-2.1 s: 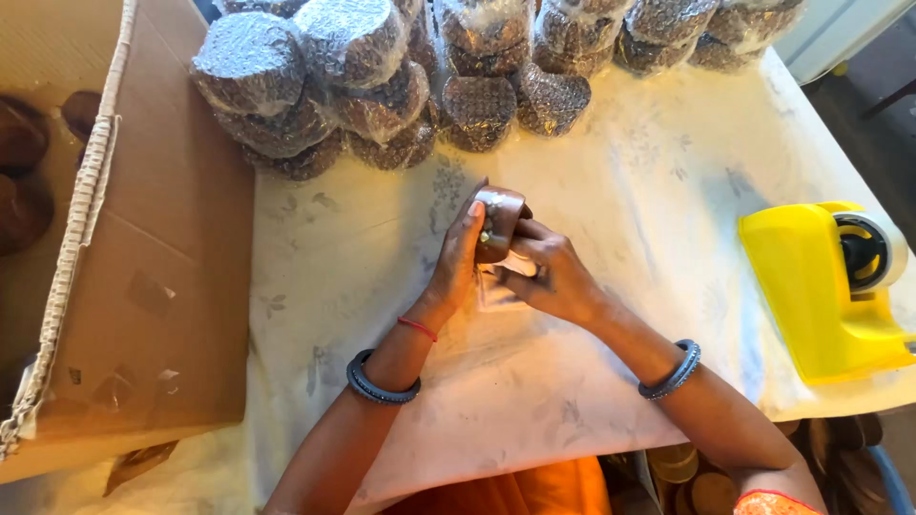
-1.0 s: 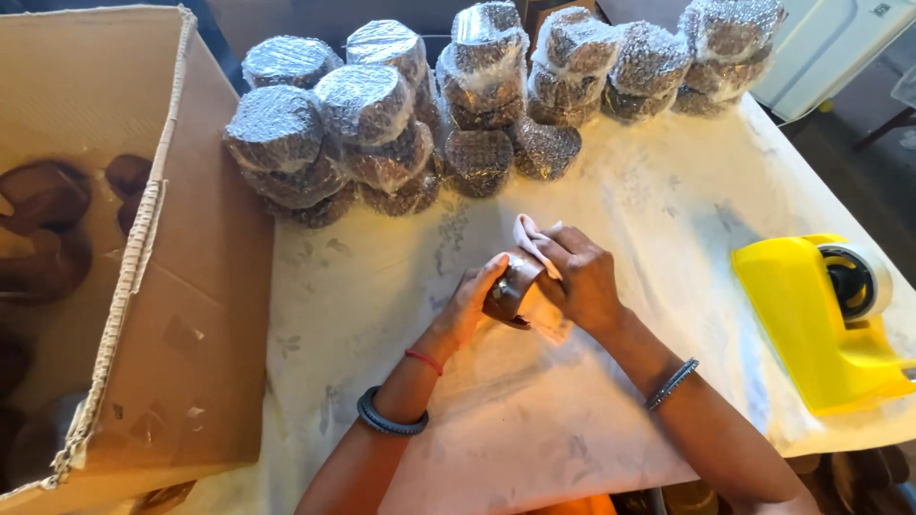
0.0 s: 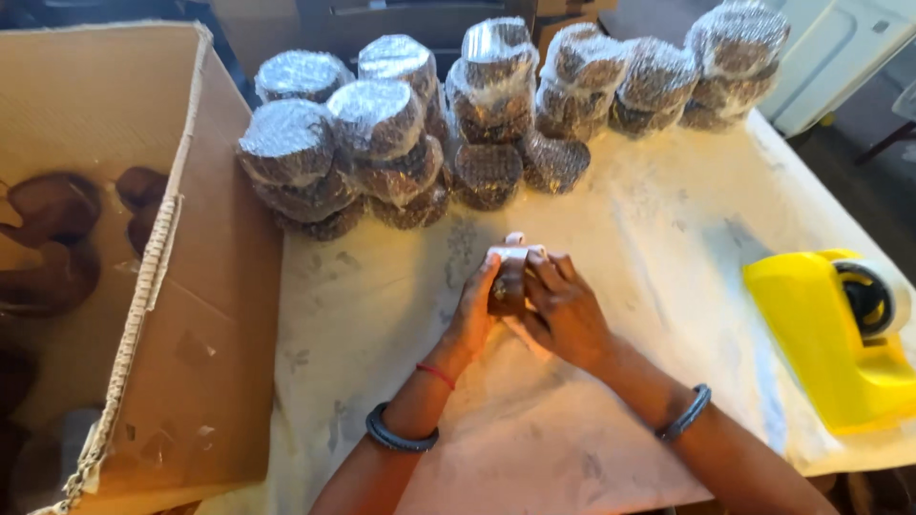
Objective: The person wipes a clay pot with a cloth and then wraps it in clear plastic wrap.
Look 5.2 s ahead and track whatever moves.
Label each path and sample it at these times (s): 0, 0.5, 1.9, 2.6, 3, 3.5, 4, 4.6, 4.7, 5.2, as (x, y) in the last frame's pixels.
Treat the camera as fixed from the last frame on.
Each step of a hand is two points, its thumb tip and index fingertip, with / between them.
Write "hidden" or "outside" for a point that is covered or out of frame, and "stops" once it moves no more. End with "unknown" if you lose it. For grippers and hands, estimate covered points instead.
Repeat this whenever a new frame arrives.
brown notched pot: (510, 283) (506, 270) (516, 234) (539, 263) (534, 298) (508, 280) (513, 279) stops
pale pink cloth: (515, 257) (519, 332) (557, 264) (580, 240) (557, 260) (524, 283) (535, 296) (526, 308) (523, 311) (523, 317)
left hand: (493, 256)/(518, 243) (487, 251)/(483, 224) (504, 263)/(487, 246) (546, 306)/(524, 263) (524, 278)/(515, 245) (479, 248)/(524, 251) (492, 256)/(507, 234) (493, 255)/(513, 236) (492, 253)/(517, 239) (499, 257)/(518, 240)
right hand: (519, 308)/(519, 271) (521, 317)/(507, 289) (560, 252)/(557, 241) (562, 252)/(580, 215) (556, 281)/(553, 256) (546, 310)/(514, 276) (540, 305)/(521, 281) (528, 313)/(502, 293) (538, 321)/(499, 300) (537, 328)/(507, 308)

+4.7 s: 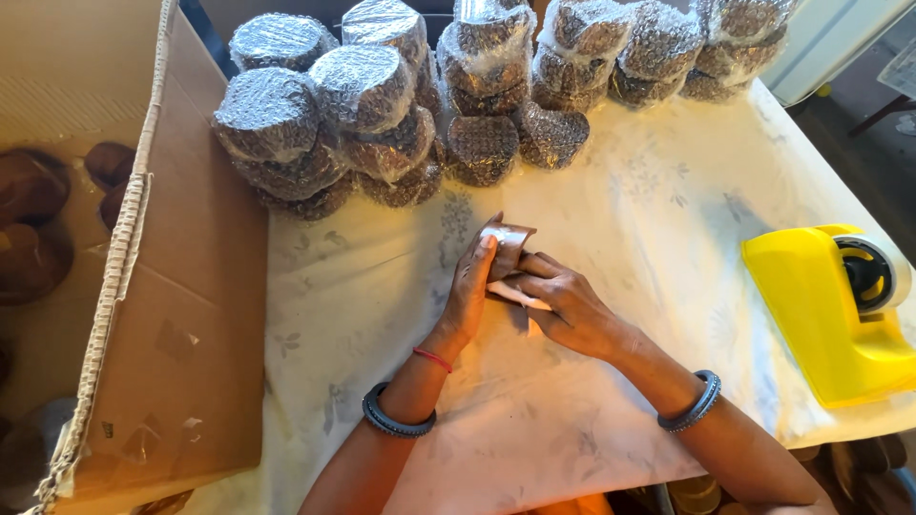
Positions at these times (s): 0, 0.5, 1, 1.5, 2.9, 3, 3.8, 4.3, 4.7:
brown notched pot: (507, 257) (514, 260) (494, 246) (501, 236) (504, 243) (506, 246) (502, 268) (485, 250) (473, 241)
pale pink cloth: (520, 296) (519, 302) (572, 253) (549, 246) (537, 263) (558, 250) (537, 244) (534, 252) (534, 272)
left hand: (486, 235)/(513, 218) (494, 239)/(514, 219) (446, 224)/(487, 221) (462, 225)/(475, 210) (500, 247)/(488, 210) (485, 248)/(490, 214) (475, 253)/(482, 222) (448, 241)/(465, 219) (437, 237)/(456, 221)
right hand: (535, 306)/(494, 285) (534, 313)/(503, 292) (573, 238)/(566, 200) (540, 257)/(548, 228) (520, 291)/(524, 247) (549, 265)/(545, 234) (518, 293)/(526, 226) (517, 276)/(526, 224) (509, 299)/(494, 258)

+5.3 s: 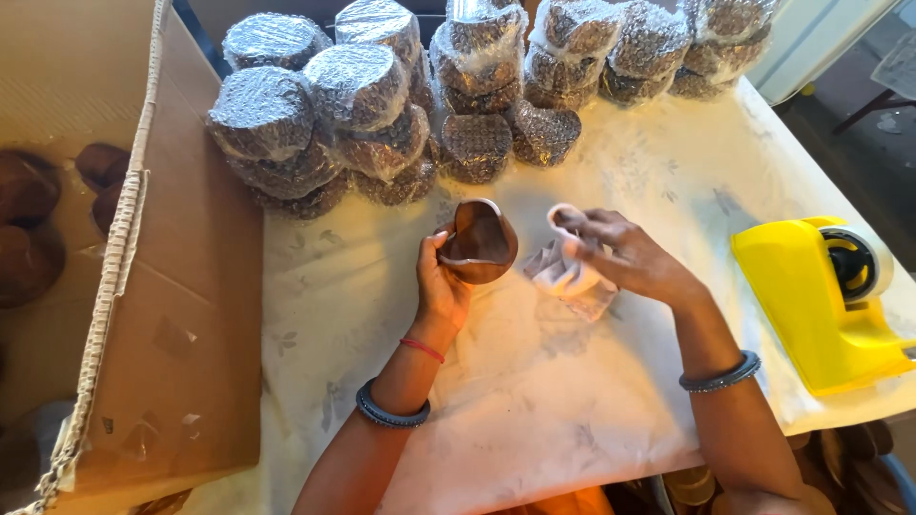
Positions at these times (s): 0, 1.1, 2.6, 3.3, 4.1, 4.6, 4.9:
brown notched pot: (478, 242) (507, 272) (533, 253) (521, 247) (534, 250) (516, 247) (528, 243)
pale pink cloth: (570, 266) (545, 236) (551, 294) (580, 247) (633, 205) (622, 212) (611, 213)
left hand: (439, 233)/(458, 222) (489, 242)/(504, 227) (528, 297)/(522, 289) (514, 298)/(523, 284) (535, 290)/(511, 247) (520, 281)/(486, 226) (534, 273)/(496, 206)
right hand: (571, 248)/(560, 220) (538, 244)/(527, 209) (561, 225)/(518, 224) (590, 225)/(577, 207) (628, 202)/(633, 185) (616, 211)/(622, 187) (607, 219)/(609, 192)

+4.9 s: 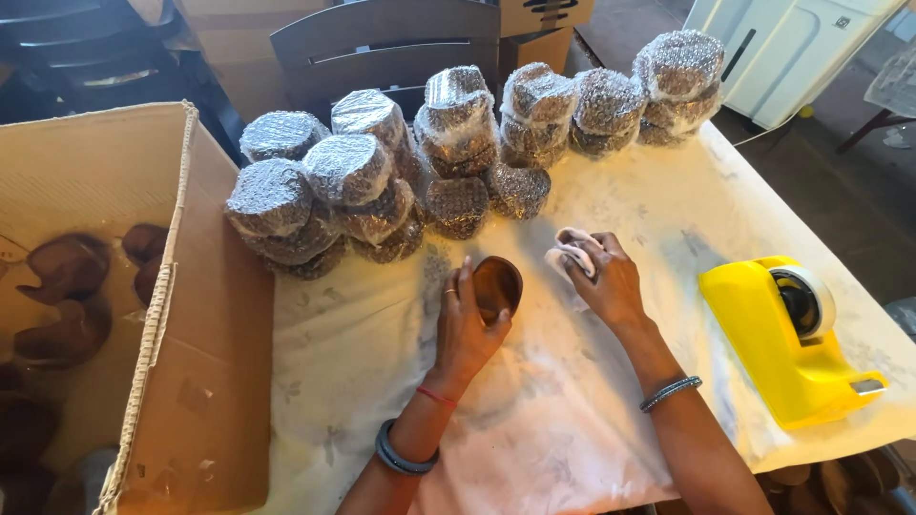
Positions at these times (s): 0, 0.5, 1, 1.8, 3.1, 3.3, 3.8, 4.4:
brown notched pot: (495, 288) (485, 302) (477, 306) stops
pale pink cloth: (571, 255) (568, 265) (574, 271) (568, 273) (583, 264) stops
round brown wooden disc: hidden hidden hidden hidden outside outside (627, 394) (541, 359)
left hand: (505, 314)/(464, 257) (489, 339)/(442, 278) (454, 473)/(458, 414) (142, 375)/(88, 301) (529, 367)/(539, 353) (527, 370)/(535, 359) (531, 345)/(560, 355) (512, 326)/(558, 340)
right hand: (566, 260)/(566, 236) (564, 265)/(563, 242) (567, 274)/(572, 242) (562, 290)/(569, 248) outside outside (646, 402)/(647, 384) (579, 279)/(601, 223)

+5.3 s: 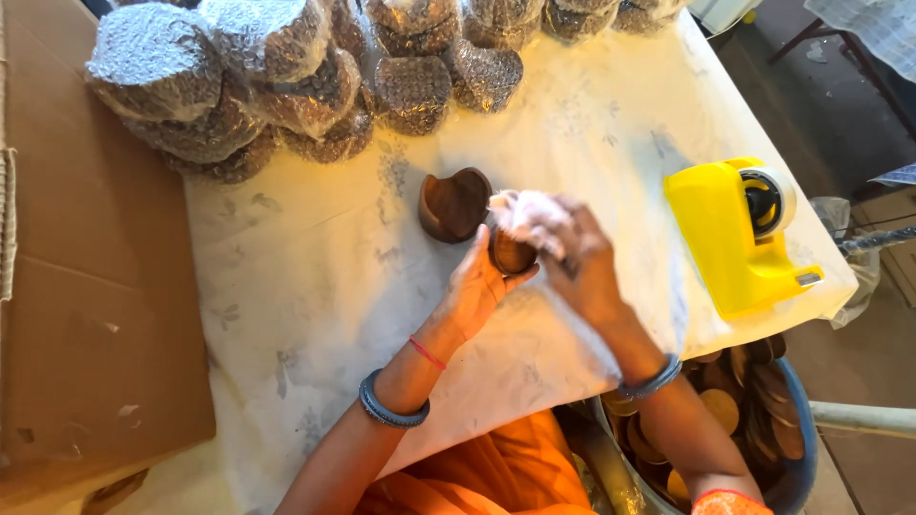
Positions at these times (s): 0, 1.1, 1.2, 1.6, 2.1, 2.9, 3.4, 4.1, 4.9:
pale pink cloth: (530, 220) (498, 267) (487, 284) (509, 259) (511, 259) (591, 232) (550, 236) (527, 288) (508, 242)
round brown wooden disc: (511, 249) (487, 270) (492, 253) (491, 271) (492, 272) (526, 243) (521, 240) (504, 251) (494, 261)
left hand: (477, 227)/(520, 222) (480, 231)/(507, 211) (475, 227)/(508, 206) (483, 232)/(515, 214) (486, 231)/(519, 210) (509, 249)/(521, 240) (515, 256)/(520, 235) (469, 225)/(507, 209) (476, 224)/(517, 213)
right hand: (546, 242)/(539, 210) (509, 288)/(493, 244) (501, 305)/(478, 273) (521, 288)/(496, 244) (519, 288)/(501, 246) (586, 229)/(594, 221) (546, 236)/(549, 208) (521, 309)/(510, 278) (508, 259)/(498, 229)

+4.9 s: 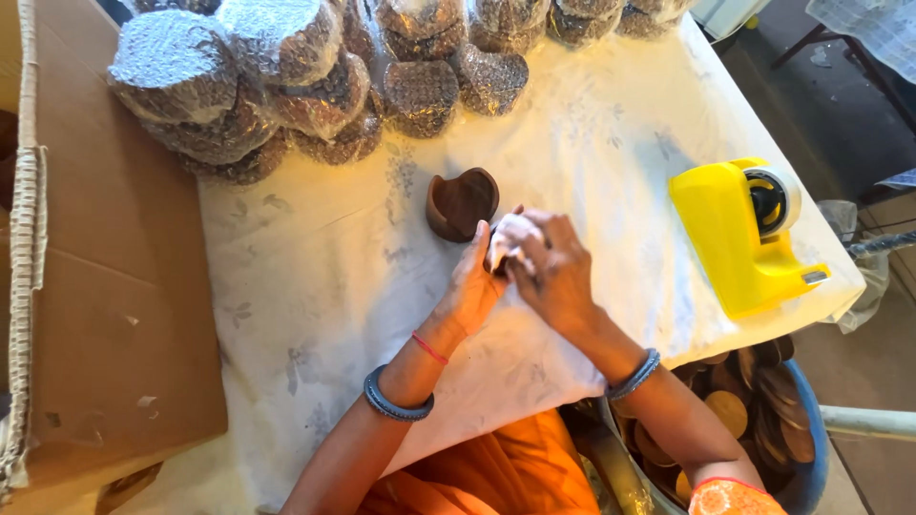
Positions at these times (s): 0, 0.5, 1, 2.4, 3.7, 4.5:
pale pink cloth: (512, 240) (489, 193) (508, 198) (465, 227) (447, 236) (453, 229)
round brown wooden disc: (499, 260) (446, 181) (471, 180) (414, 201) hidden (427, 197)
left hand: (482, 224)/(522, 213) (428, 170)/(445, 164) (457, 181)/(452, 164) (367, 176)/(423, 155) (408, 191)/(455, 162) (404, 182)/(418, 157)
right hand: (513, 257)/(502, 228) (477, 175)/(475, 174) (492, 198)/(494, 173) (469, 238)/(460, 206) (449, 260)/(432, 228) (452, 237)/(463, 203)

